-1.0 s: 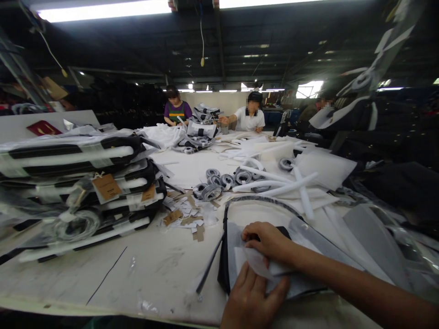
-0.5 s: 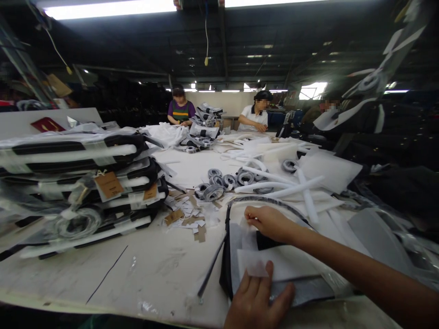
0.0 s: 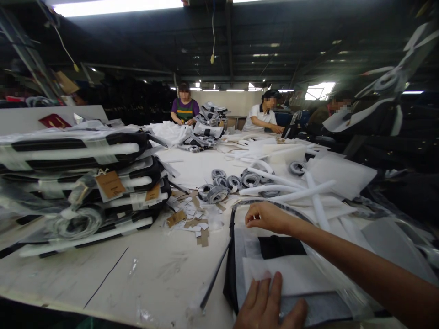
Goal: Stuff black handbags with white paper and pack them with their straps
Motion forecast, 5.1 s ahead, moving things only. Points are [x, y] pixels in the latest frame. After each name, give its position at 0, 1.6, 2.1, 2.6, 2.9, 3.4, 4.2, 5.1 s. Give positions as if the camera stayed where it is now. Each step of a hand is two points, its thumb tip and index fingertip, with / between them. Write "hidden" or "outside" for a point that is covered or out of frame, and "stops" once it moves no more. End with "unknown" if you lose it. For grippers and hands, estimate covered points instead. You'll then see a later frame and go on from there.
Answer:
translucent wrapping strip: [252, 234] [255, 225] [246, 221] [247, 224] [253, 247] [256, 257] [267, 267] [271, 273]
right hand: [248, 226]/[247, 225] [243, 216]/[239, 212] [240, 207]/[241, 208] [245, 213]/[250, 216] [258, 246]/[251, 239] [268, 263]/[254, 259] [288, 295]/[275, 287] outside/[284, 328]

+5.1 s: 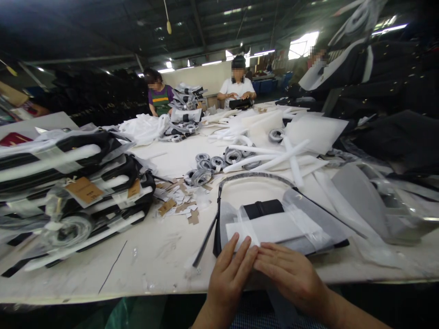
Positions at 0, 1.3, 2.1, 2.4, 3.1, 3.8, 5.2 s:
left hand: [246, 266]/[254, 250] [253, 265]/[261, 259] [248, 266]/[260, 254] [246, 266]/[259, 253] [247, 271]/[261, 256] [243, 280]/[253, 258] [245, 270]/[253, 254]
right hand: [269, 270]/[254, 266] [237, 214]/[237, 220] [294, 298]/[273, 289] [288, 320]/[266, 308] [278, 316]/[254, 307] [246, 235]/[249, 234] [425, 189]/[401, 198]

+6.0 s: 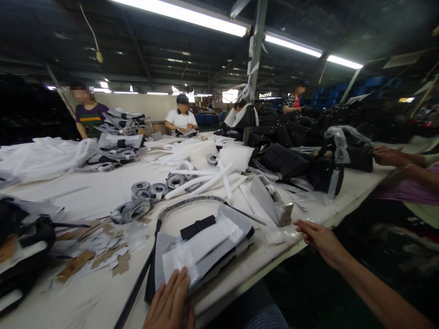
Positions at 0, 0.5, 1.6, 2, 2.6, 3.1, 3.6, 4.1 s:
piece of clear tape: [299, 222] [285, 238] [187, 266] [187, 266] [182, 256] hidden hidden hidden
left hand: [185, 300]/[189, 277] [184, 304]/[190, 275] [180, 309]/[187, 279] [177, 308]/[189, 279] [176, 314]/[190, 277] [176, 312]/[189, 275] [177, 312]/[188, 276] [162, 296]/[168, 275]
right hand: [297, 221]/[293, 225] [296, 244]/[286, 246] [184, 261]/[186, 251] [184, 264]/[186, 250] [177, 248]/[183, 232] [183, 269]/[168, 232] [174, 248]/[173, 243] [196, 226]/[191, 216]

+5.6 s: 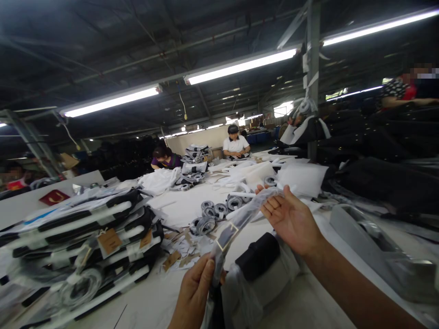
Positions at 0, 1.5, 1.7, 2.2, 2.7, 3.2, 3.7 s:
black handbag wrapped in white paper: [255, 272] [245, 264] [247, 275] [252, 289] [257, 301] [255, 294] [253, 297]
coiled strap in plastic: hidden [233, 224] [241, 229] [234, 239] [239, 246] [240, 245] [241, 251]
right hand: [282, 186]/[271, 187] [242, 222]/[238, 218] [247, 225]/[240, 227] [243, 231]/[236, 233] [242, 247]/[236, 230] [237, 255]/[236, 236] [264, 251]/[254, 249]

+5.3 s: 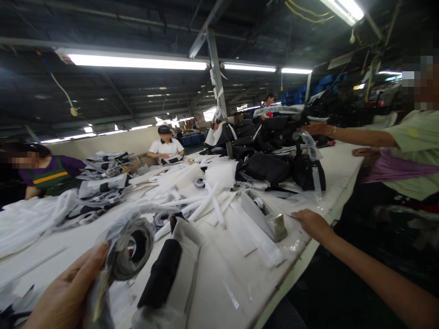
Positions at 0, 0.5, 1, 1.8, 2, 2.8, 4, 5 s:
black handbag wrapped in white paper: hidden hidden hidden [157, 308] [153, 319] outside outside outside
coiled strap in plastic: hidden hidden hidden [132, 261] [133, 263] [119, 289] [130, 302] [141, 298]
small white paper band: hidden hidden hidden hidden [240, 252] [164, 272] [119, 264] [152, 281]
right hand: [303, 220]/[291, 217] [297, 231]/[290, 226] [298, 225]/[297, 230] [270, 211]/[269, 210] [255, 241]/[254, 244] [174, 285]/[179, 279] [139, 276]/[137, 271] [162, 277]/[159, 273]

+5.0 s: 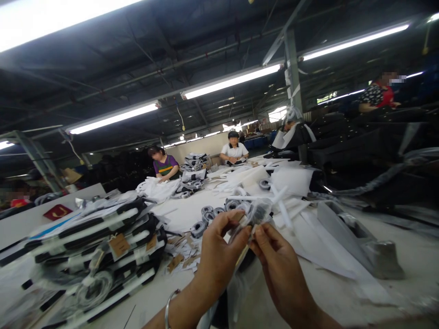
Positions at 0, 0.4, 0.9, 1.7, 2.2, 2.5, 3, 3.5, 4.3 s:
black handbag wrapped in white paper: [240, 283] [247, 288] [248, 298] [241, 272] [247, 264] [249, 261] [247, 260] [243, 281] [248, 280]
coiled strap in plastic: [241, 234] [241, 236] [240, 236] [239, 237] [231, 231] [233, 231] [230, 229] [246, 241] [249, 244]
small white paper band: [247, 228] [248, 223] [242, 223] [240, 221] [239, 221] [240, 222] [236, 220] [251, 227] [253, 230]
short piece of clear tape: hidden hidden hidden hidden hidden hidden [394, 262] [268, 235] [256, 231]
left hand: [251, 228]/[244, 216] [248, 230]/[250, 221] [234, 231]/[237, 215] [246, 226]/[244, 219] [243, 224]/[239, 222] [244, 226]/[238, 221] [242, 224]/[237, 219] [254, 235]/[253, 229] [257, 237]/[257, 233]
right hand: [255, 227]/[249, 227] [256, 222]/[253, 233] [247, 223]/[250, 235] [249, 225]/[246, 224] [365, 226]/[372, 235] [378, 222]/[372, 230] [398, 262]/[398, 267] [277, 244]/[273, 252] [255, 230]/[267, 249]

